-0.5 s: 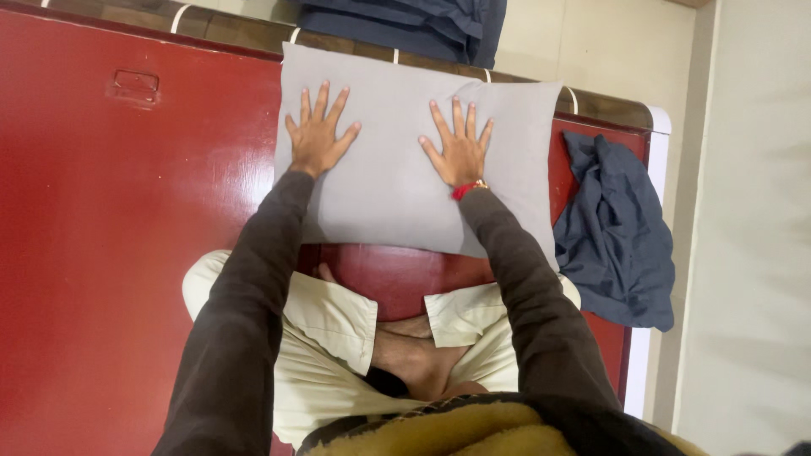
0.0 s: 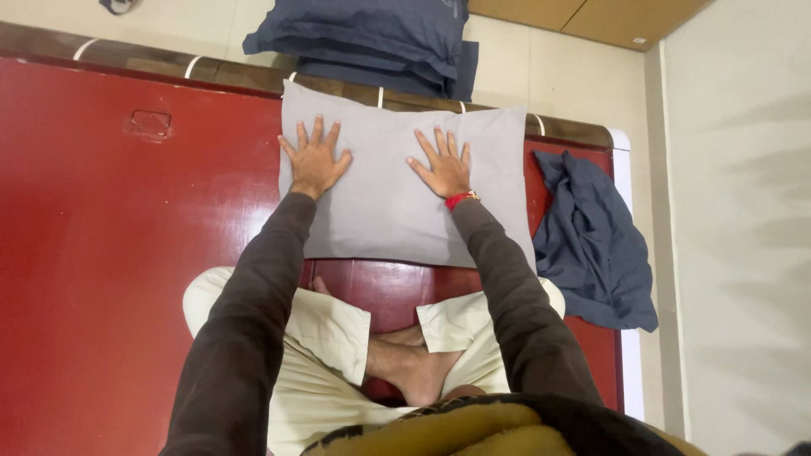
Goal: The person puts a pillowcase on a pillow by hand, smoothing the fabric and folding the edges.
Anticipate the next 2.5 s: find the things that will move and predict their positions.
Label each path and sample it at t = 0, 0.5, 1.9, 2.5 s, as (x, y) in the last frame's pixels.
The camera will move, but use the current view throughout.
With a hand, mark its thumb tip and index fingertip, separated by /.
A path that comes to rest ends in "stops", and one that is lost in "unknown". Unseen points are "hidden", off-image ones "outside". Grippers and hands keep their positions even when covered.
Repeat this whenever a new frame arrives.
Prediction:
pillow in light grey pillowcase: (403, 181) (401, 167) (414, 175) (411, 200)
left hand: (348, 155)/(336, 123) (385, 171)/(380, 136) (302, 206)/(287, 199) (306, 246)/(293, 242)
right hand: (409, 161)/(419, 129) (446, 167)/(463, 139) (350, 201)/(347, 171) (507, 225)/(532, 225)

